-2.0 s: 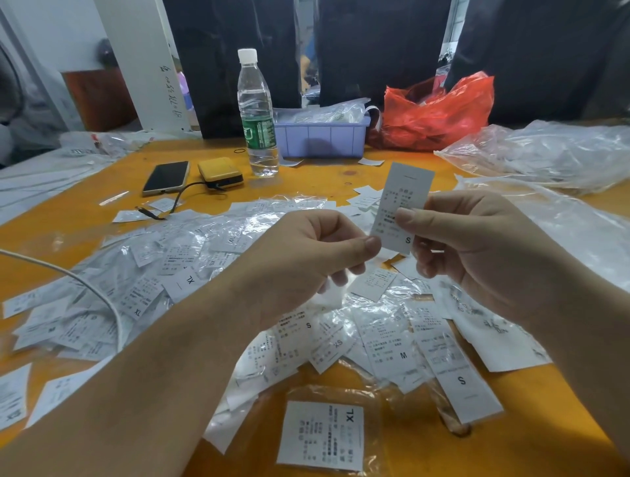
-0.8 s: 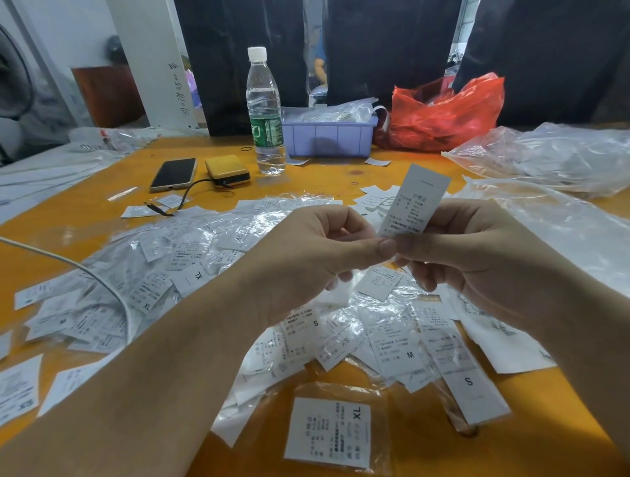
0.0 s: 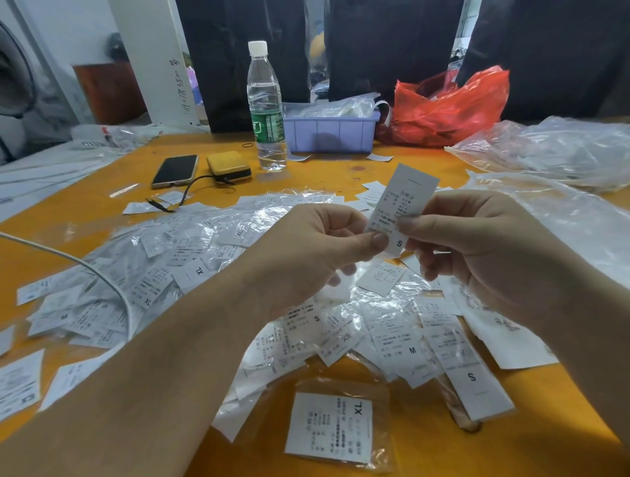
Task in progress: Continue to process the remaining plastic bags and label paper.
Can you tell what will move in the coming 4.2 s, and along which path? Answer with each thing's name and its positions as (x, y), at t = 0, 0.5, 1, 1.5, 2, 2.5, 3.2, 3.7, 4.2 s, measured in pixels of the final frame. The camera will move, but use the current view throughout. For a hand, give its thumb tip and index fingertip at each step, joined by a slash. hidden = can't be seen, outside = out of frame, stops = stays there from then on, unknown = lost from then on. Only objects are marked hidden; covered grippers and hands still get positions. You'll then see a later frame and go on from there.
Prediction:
white size S paper label: (401, 209) (385, 217) (373, 238) (338, 243) (332, 292) stops
small clear plastic bag: (364, 261) (359, 250) (363, 247) (336, 250) (332, 292) stops
white size S paper label: (380, 277) (380, 277) (380, 277) (380, 277) (390, 261) (389, 238) (390, 239) (408, 253) (408, 253)
left hand: (395, 241)/(389, 249) (386, 233)/(383, 244) (389, 231)/(387, 243) (362, 227)/(355, 217) (358, 248)/(347, 226) (429, 279)/(399, 259) (384, 250)/(368, 268) (391, 260)/(380, 276) (389, 258)/(380, 276)
right hand: (402, 230)/(385, 232) (409, 214)/(391, 225) (402, 224)/(399, 232) (404, 244)/(392, 238) (407, 264)/(402, 276) (396, 244)/(387, 251) (495, 241)/(453, 231) (499, 268)/(479, 253) (484, 267)/(466, 244)

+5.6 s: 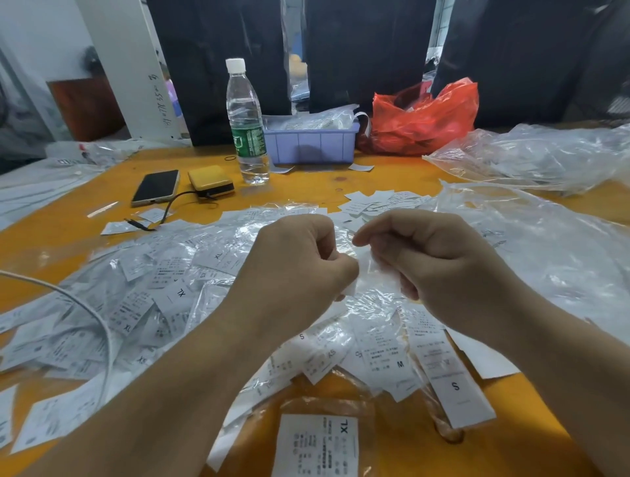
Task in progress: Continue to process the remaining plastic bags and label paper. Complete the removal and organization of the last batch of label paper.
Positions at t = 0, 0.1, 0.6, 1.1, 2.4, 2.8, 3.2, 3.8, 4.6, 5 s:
white size S paper label: (352, 272) (354, 275) hidden hidden (339, 236) (322, 195) (346, 215) (337, 204) (338, 232) (334, 241)
small clear plastic bag: (384, 270) (382, 271) (370, 267) (371, 261) (380, 259) (371, 260) (380, 271) (385, 262) (385, 270) (392, 267)
left hand: (342, 261)/(327, 269) (343, 261)/(348, 255) (376, 230)/(360, 275) (362, 245)/(358, 271) (333, 228)/(349, 223) (322, 205)/(328, 209) (342, 235)/(361, 232) (339, 233)/(318, 176) (347, 208)/(353, 248) (353, 238)/(365, 244)
right hand: (374, 242)/(353, 251) (373, 241)/(353, 249) (365, 254)/(345, 236) (348, 273)/(339, 260) (375, 236)/(373, 261) (369, 248)/(363, 270) (368, 255)/(367, 264) (369, 238)/(368, 256) (375, 252)/(371, 268) (372, 263)/(368, 265)

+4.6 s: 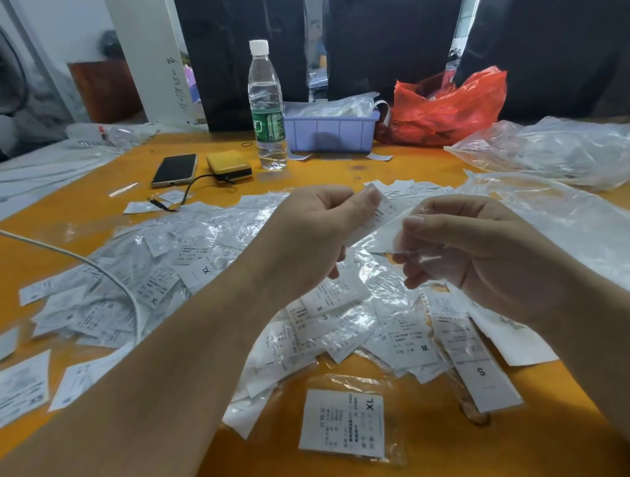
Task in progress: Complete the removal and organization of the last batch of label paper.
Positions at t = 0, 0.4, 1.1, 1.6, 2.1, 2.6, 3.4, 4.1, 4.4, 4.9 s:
white size S paper label: (368, 212) (363, 222) (370, 234) (373, 231) (364, 211) (377, 232) (373, 236) (372, 244) (369, 241) (374, 252)
small clear plastic bag: (418, 251) (421, 250) (420, 261) (429, 260) (435, 248) (431, 256) stops
left hand: (379, 188)/(383, 230) (382, 220)/(395, 226) (405, 240)/(408, 228) (409, 249)/(400, 225) (374, 219)/(383, 237) (395, 242)/(396, 252) (394, 244)/(391, 251) (398, 255)/(388, 262) (394, 250)/(384, 259) (397, 262)/(394, 267)
right hand: (409, 232)/(403, 249) (400, 246)/(395, 248) (398, 253)/(391, 262) (403, 249)/(398, 259) (419, 237)/(413, 248) (396, 250)/(405, 256) (396, 250)/(401, 264) (396, 250)/(402, 263) (396, 236)/(417, 260) (398, 244)/(404, 259)

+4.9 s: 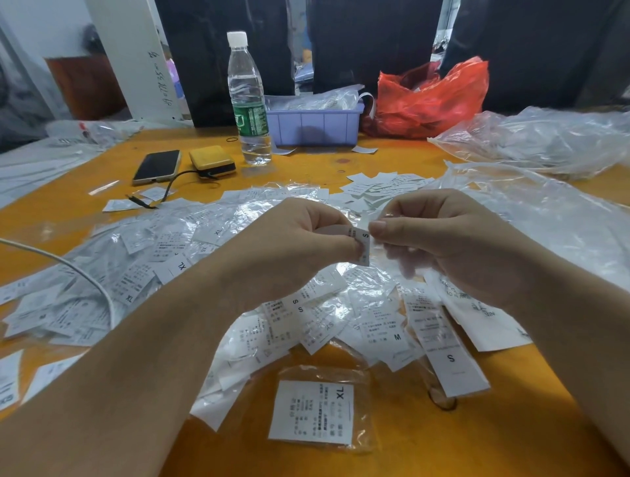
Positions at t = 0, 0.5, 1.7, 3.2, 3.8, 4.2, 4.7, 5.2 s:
white size S paper label: (346, 243) (342, 240) (345, 250) (343, 247) (343, 251) (345, 254) (350, 255) (360, 238)
small clear plastic bag: (397, 248) (394, 258) (392, 271) (391, 265) (389, 272) (388, 273) (387, 270) (381, 250)
left hand: (369, 253)/(367, 258) (368, 234)/(365, 238) (382, 250)/(372, 246) (370, 242)/(368, 244) (367, 246)/(360, 256) (374, 250)/(354, 258) (384, 252)/(347, 258) (363, 241)/(366, 258)
right hand: (367, 234)/(376, 250) (366, 247)/(370, 258) (365, 276)/(370, 284) (368, 255)/(365, 264) (354, 273)/(355, 274) (355, 274)/(355, 277) (355, 274)/(343, 252) (372, 248)/(367, 254)

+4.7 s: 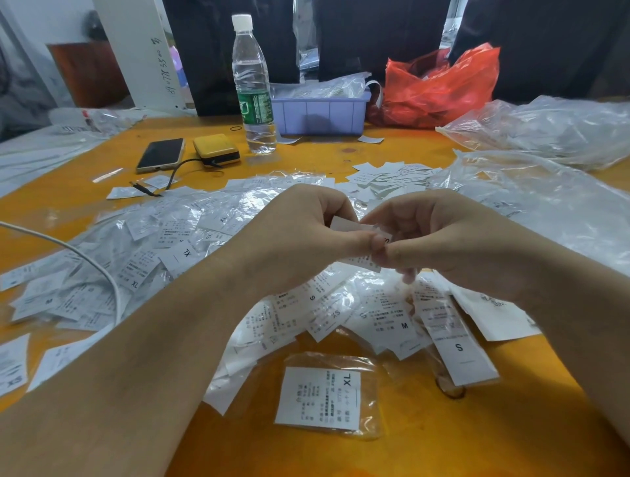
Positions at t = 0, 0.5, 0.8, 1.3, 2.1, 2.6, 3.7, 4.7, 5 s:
white size S paper label: (358, 242) (369, 225) (372, 231) (389, 231) (379, 226) (384, 248) (379, 222) (410, 169) (388, 190)
small clear plastic bag: (396, 258) (389, 237) (387, 240) (378, 242) (367, 241) (363, 248) (345, 239) stops
left hand: (393, 239)/(354, 246) (372, 228)/(374, 245) (389, 235)/(375, 237) (378, 225)/(366, 244) (351, 223)/(365, 228) (356, 233)/(372, 221) (350, 200)/(339, 208) (363, 207)/(354, 211) (361, 206)/(351, 213)
right hand: (363, 262)/(351, 240) (382, 235)/(375, 241) (375, 241)/(367, 239) (380, 226)/(370, 236) (378, 231)/(379, 231) (379, 221)/(378, 230) (386, 225)/(380, 215) (416, 175)/(419, 169) (396, 192)/(397, 187)

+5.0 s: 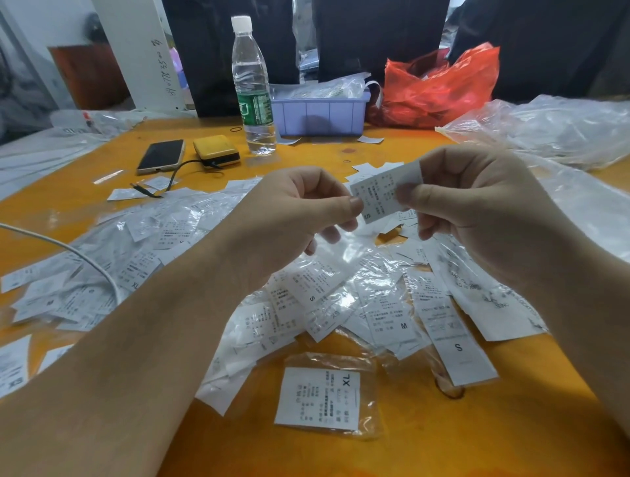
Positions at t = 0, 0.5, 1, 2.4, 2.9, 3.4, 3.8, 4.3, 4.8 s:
small clear plastic bag: (346, 237) (340, 232) (341, 232) (340, 224) (333, 205) (339, 214) (335, 212) (339, 217) (341, 217)
left hand: (360, 207)/(350, 213) (349, 200)/(352, 208) (353, 202)/(349, 206) (364, 207)/(352, 190) (354, 188)/(346, 178) (363, 196)/(349, 174) (360, 192)/(345, 175) (366, 202)/(351, 182) (367, 198)/(353, 180)
right hand: (395, 193)/(396, 188) (402, 193)/(402, 186) (394, 199)/(395, 195) (395, 189)/(401, 187) (391, 198)/(400, 201) (393, 185)/(408, 188) (388, 197)/(402, 200) (385, 190)/(402, 197) (390, 180)/(407, 191)

